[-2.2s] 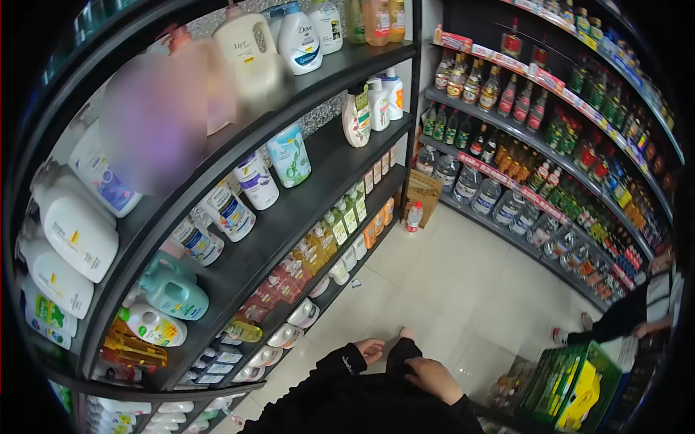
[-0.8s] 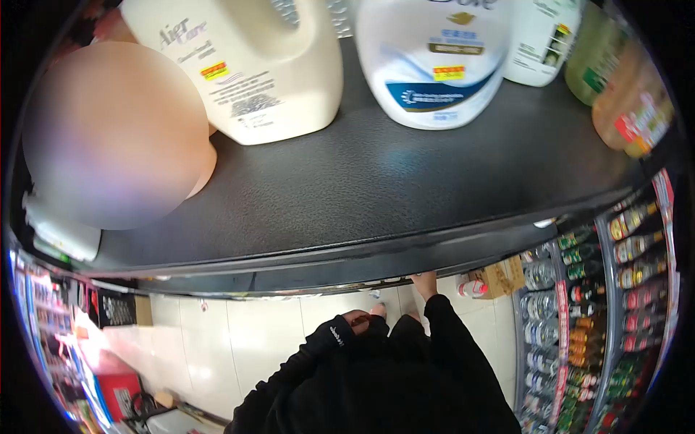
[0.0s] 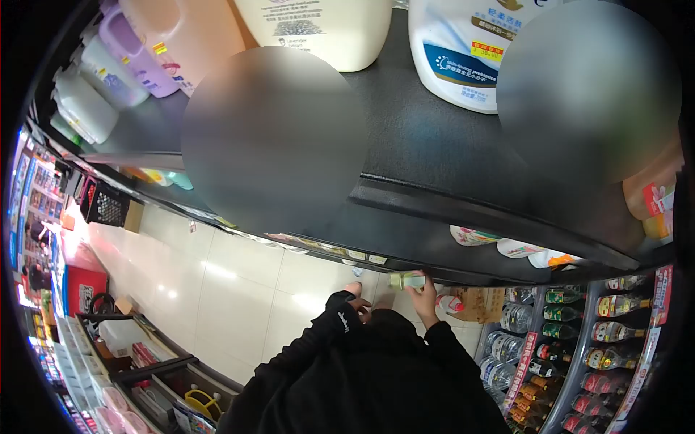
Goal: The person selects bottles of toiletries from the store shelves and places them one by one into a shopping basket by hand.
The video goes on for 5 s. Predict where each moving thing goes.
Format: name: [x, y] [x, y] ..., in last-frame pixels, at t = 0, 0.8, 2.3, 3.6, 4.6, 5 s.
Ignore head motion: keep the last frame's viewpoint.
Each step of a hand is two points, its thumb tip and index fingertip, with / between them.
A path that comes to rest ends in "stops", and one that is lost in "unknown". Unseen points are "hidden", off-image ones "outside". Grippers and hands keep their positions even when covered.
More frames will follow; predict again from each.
pale green square pump bottle: [408, 280] [232, 350] [84, 262] [65, 234] [64, 211] [70, 203]
left hand: [376, 322]/[373, 301] [288, 341]/[272, 327] [117, 270]/[108, 266] [80, 240]/[77, 239] [73, 217]/[73, 212] [78, 213]/[78, 206]
right hand: [406, 288]/[415, 274] [264, 350]/[257, 329] [90, 264]/[86, 258] [67, 233]/[66, 233] [66, 212]/[65, 209] [71, 205]/[71, 201]

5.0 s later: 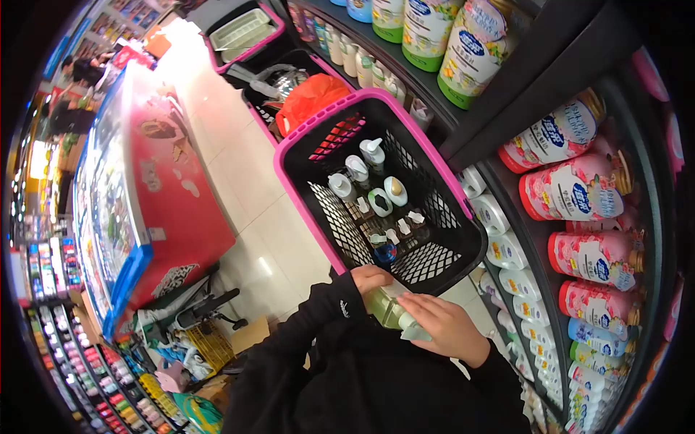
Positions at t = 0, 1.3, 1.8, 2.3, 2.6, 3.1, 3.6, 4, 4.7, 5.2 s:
pale green square pump bottle: [392, 309] [404, 252] [411, 247] [412, 248] [409, 242] [409, 242] hidden hidden hidden hidden
left hand: [375, 306]/[388, 283] [354, 257]/[365, 242] [359, 259]/[370, 244] [368, 276]/[378, 260] [367, 293]/[379, 276] [356, 305]/[373, 281] [352, 329]/[371, 320] [368, 404]/[383, 399] outside outside
right hand: [413, 338]/[403, 302] [401, 252]/[408, 257] [405, 246]/[411, 248] [402, 246]/[416, 251] [401, 250]/[413, 242] [361, 350]/[376, 335] [343, 356]/[350, 349] outside/[366, 431] outside outside

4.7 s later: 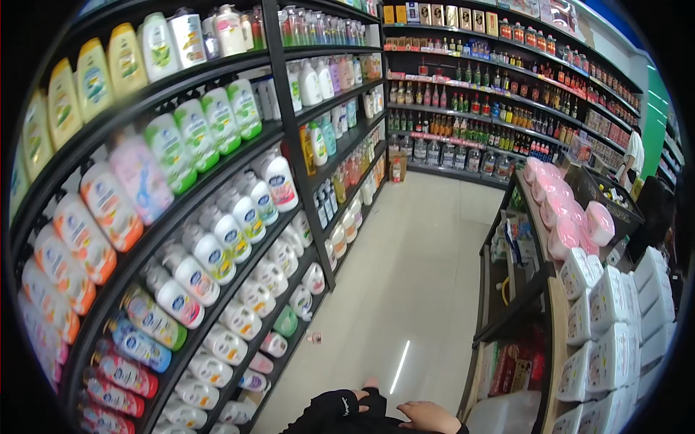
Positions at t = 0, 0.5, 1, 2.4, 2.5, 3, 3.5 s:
left hand: [367, 408]/[367, 394] [369, 323]/[367, 315] [408, 241]/[408, 235] [413, 162]/[410, 164] [416, 154]/[412, 156] [399, 143]/[395, 144] [383, 150]/[379, 153]
right hand: [403, 424]/[402, 407] [401, 320]/[399, 311] [430, 236]/[430, 232] [425, 143]/[423, 144] [426, 143]/[424, 143] [403, 133]/[399, 133] [379, 140]/[373, 136]

